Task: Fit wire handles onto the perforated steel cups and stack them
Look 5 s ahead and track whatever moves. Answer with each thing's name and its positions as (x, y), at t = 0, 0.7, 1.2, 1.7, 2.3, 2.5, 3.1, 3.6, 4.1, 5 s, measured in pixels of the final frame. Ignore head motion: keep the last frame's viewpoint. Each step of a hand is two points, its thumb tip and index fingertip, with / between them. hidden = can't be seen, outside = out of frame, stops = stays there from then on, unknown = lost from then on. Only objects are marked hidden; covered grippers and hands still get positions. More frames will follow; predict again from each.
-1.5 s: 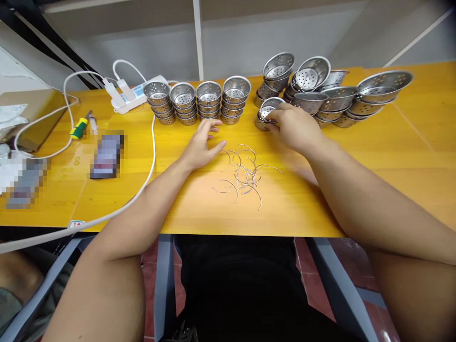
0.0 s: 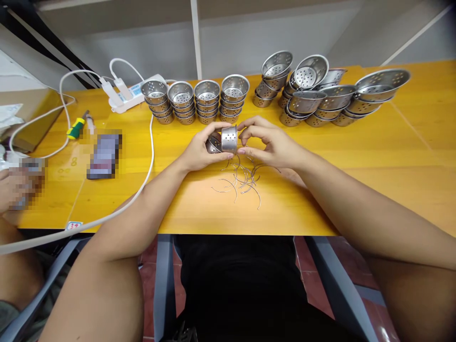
perforated steel cup: (229, 139) (229, 138) (215, 122) (227, 135) (236, 77) (236, 79) (232, 82) stops
perforated steel cup: (214, 143) (214, 141) (203, 134) (215, 143) (212, 134) (213, 133) (218, 138) (218, 135) (213, 133) (207, 70)
left hand: (232, 163)/(231, 126) (233, 161)/(230, 124) (222, 141)/(215, 115) (235, 160)/(228, 123) (227, 145)/(207, 106) (229, 150)/(208, 104) (231, 156)/(219, 122) (230, 153)/(221, 122) (227, 146)/(210, 121) (223, 138)/(208, 118)
right hand: (236, 157)/(243, 148) (238, 153)/(243, 145) (243, 156)/(248, 147) (228, 155)/(223, 119) (218, 98)/(228, 69) (219, 100)/(227, 69) (225, 145)/(223, 144) (220, 151)/(223, 142) (228, 139)/(235, 132) (206, 91)/(199, 58)

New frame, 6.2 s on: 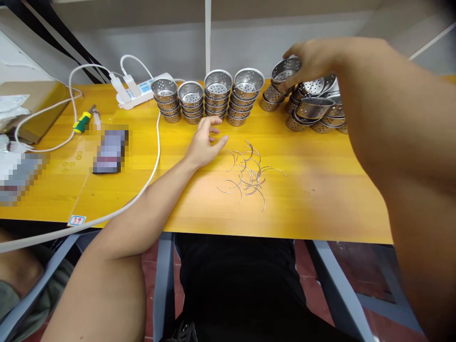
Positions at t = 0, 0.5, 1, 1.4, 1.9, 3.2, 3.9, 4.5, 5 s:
perforated steel cup: (286, 70) (286, 71) (264, 102) (238, 138) (233, 136) (221, 126) (204, 103) (189, 83) (188, 85)
perforated steel cup: (282, 85) (282, 87) (254, 113) (223, 142) (220, 141) (212, 134) (221, 135) (223, 135) (219, 129)
left hand: (224, 139)/(220, 124) (224, 140)/(221, 125) (235, 145)/(228, 115) (240, 163)/(238, 123) (237, 156)/(238, 122) (232, 145)/(223, 115) (236, 154)/(224, 118) (236, 151)/(225, 123) (230, 143)/(220, 118)
right hand: (278, 92)/(284, 53) (271, 100)/(294, 55) unknown

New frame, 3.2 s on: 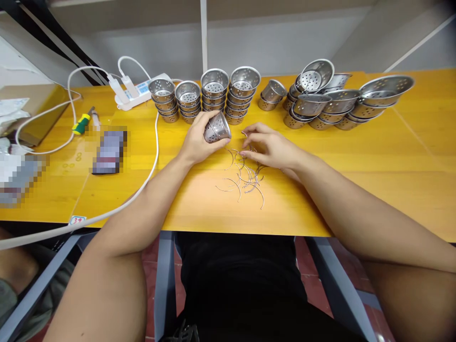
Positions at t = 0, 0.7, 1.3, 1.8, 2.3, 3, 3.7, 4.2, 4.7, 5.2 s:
perforated steel cup: (219, 125) (202, 103) (186, 83) stops
perforated steel cup: (210, 133) (219, 134) (220, 135) (216, 129) (223, 136) (220, 130) (214, 126) (221, 120) (154, 70) (159, 78)
left hand: (230, 144)/(221, 114) (234, 152)/(221, 117) (234, 149)/(223, 123) (228, 142)/(218, 117) (235, 152)/(222, 122) (234, 145)/(221, 117) (228, 137)/(211, 117) (233, 141)/(213, 108) (222, 139)/(220, 130) (219, 140)/(221, 130)

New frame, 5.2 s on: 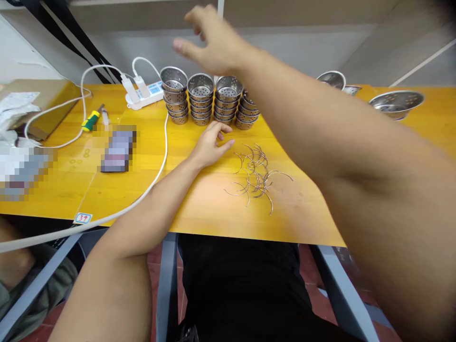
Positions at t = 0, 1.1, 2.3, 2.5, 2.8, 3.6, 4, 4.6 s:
left hand: (228, 142)/(230, 133) (232, 144)/(231, 136) (246, 157)/(246, 121) (246, 156)/(247, 122) (246, 155)/(246, 122) (247, 156)/(247, 123) (245, 155)/(248, 121) (243, 155)/(248, 122)

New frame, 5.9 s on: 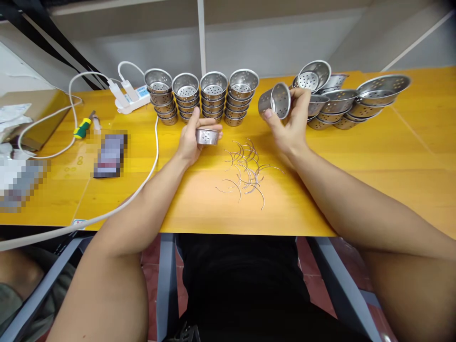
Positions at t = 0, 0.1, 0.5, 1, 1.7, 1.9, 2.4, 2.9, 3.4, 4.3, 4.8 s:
perforated steel cup: (275, 102) (271, 104) (262, 115) stops
perforated steel cup: (207, 137) (207, 140) (218, 136) (221, 134) (226, 137) (227, 138) (228, 138) (214, 129) (235, 137) (261, 105) (262, 105)
left hand: (197, 108)/(219, 122) (192, 104)/(221, 123) (229, 153)/(218, 117) (232, 151)/(220, 122) (229, 149)/(231, 124) (232, 147)/(234, 125) (227, 148)/(235, 125) (226, 143)/(209, 114) (235, 160)/(234, 123) (227, 152)/(231, 132) (228, 152)/(230, 132)
right hand: (260, 115)/(268, 92) (257, 115)/(270, 96) (250, 125)/(265, 105) (239, 136)/(237, 117) (220, 152)/(232, 147) (221, 153)/(233, 153) (222, 151)/(239, 156) (228, 162)/(234, 156) (228, 155)/(228, 122) (246, 112)/(261, 100) (284, 102)/(316, 54)

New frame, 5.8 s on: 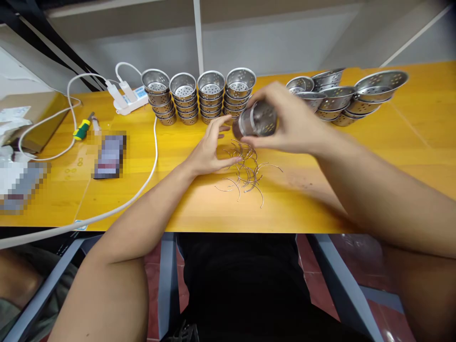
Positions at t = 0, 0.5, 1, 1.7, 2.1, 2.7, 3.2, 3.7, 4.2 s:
perforated steel cup: (262, 119) (226, 135) (224, 134) (225, 136) (216, 127) (228, 135) (281, 75) (262, 96) hidden
perforated steel cup: (244, 125) (215, 141) (213, 141) (214, 143) (207, 136) (217, 143) (221, 137) stops
left hand: (241, 162)/(233, 117) (232, 156)/(226, 117) (230, 152)/(227, 121) (233, 156)/(230, 124) (227, 145)/(216, 116) (236, 156)/(227, 123) (233, 156)/(217, 113) (233, 153)/(220, 119) (232, 152)/(223, 122)
right hand: (241, 140)/(246, 105) (212, 158)/(213, 122) (225, 153)/(221, 138) (229, 149)/(226, 142) (234, 141)/(229, 127) (222, 154)/(219, 122) (267, 94)/(279, 63) (251, 110)/(259, 87) (247, 111)/(241, 107)

